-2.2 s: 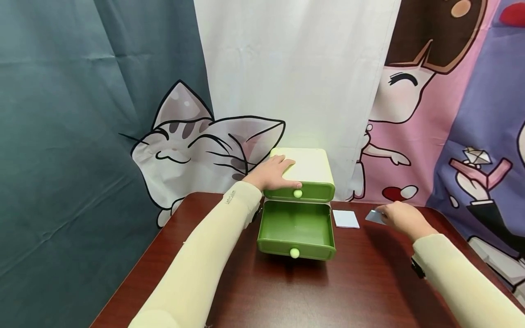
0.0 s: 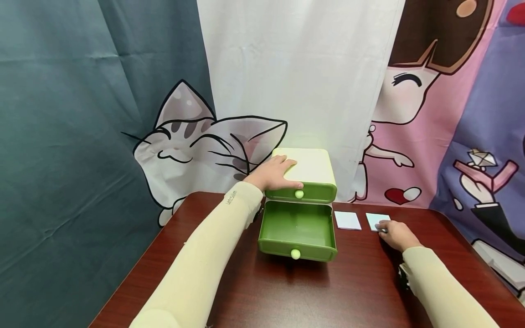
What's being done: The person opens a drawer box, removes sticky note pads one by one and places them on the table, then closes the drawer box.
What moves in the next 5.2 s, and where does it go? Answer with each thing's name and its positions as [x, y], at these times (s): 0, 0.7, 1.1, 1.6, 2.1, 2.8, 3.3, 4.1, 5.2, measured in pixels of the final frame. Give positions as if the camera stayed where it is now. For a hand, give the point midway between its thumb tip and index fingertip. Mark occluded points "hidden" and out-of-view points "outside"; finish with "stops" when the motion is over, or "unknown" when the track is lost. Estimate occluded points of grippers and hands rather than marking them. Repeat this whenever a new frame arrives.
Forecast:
green drawer with round knob: [297, 240] [297, 240] [297, 240] [297, 240] [296, 239] [298, 239] [297, 232] [299, 224] [291, 212]
right hand: [380, 232] [371, 214] [350, 208] [300, 245] [289, 264] [293, 260] [292, 251] [293, 239] [295, 222]

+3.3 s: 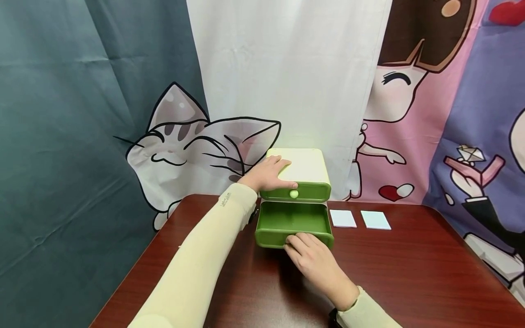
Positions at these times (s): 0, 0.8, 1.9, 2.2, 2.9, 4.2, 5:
green drawer with round knob: [292, 231] [294, 223] [286, 211] [286, 209] [294, 210] stops
right hand: [288, 250] [289, 239] [290, 221] [290, 222] [289, 219] [288, 234] [293, 232]

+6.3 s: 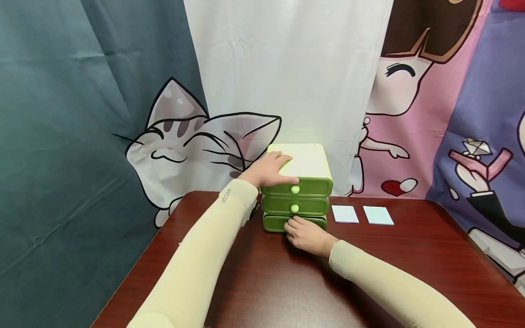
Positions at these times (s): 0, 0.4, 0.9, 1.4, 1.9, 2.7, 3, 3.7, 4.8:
green drawer with round knob: [284, 223] [283, 230] [283, 240] [284, 245] [284, 249] [294, 253] stops
right hand: [290, 238] [289, 248] [289, 259] [290, 267] [290, 273] [293, 238] [296, 237] [296, 242] [304, 227]

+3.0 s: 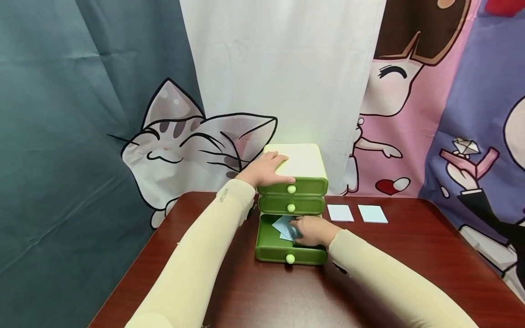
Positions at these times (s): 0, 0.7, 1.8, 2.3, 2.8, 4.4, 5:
light blue sticky note pad: [283, 225] [283, 226] [289, 222] [307, 222] [339, 222] [342, 235] [344, 237]
right hand: [292, 236] [293, 241] [300, 226] [317, 222] [349, 223] [356, 244] [356, 248]

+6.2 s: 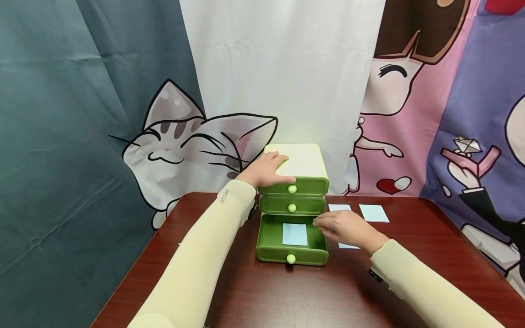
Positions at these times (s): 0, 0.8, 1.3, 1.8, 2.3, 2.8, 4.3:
light blue sticky note pad: [294, 234] [294, 234] [292, 234] [292, 230] [297, 229] [318, 219] [379, 239]
right hand: [318, 229] [299, 244] [302, 245] [304, 239] [307, 229] [328, 219] [394, 250]

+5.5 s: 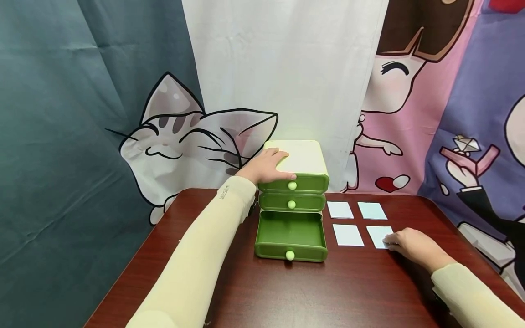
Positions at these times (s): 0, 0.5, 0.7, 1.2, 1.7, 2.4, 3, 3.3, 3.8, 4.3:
green drawer with round knob: [290, 246] [290, 246] [290, 246] [290, 246] [289, 242] [289, 239] [283, 227] [283, 223] [282, 220] [282, 218]
right hand: [387, 248] [361, 219] [335, 219] [287, 263] [286, 269] [286, 265] [287, 249] [287, 244] [288, 237] [288, 235]

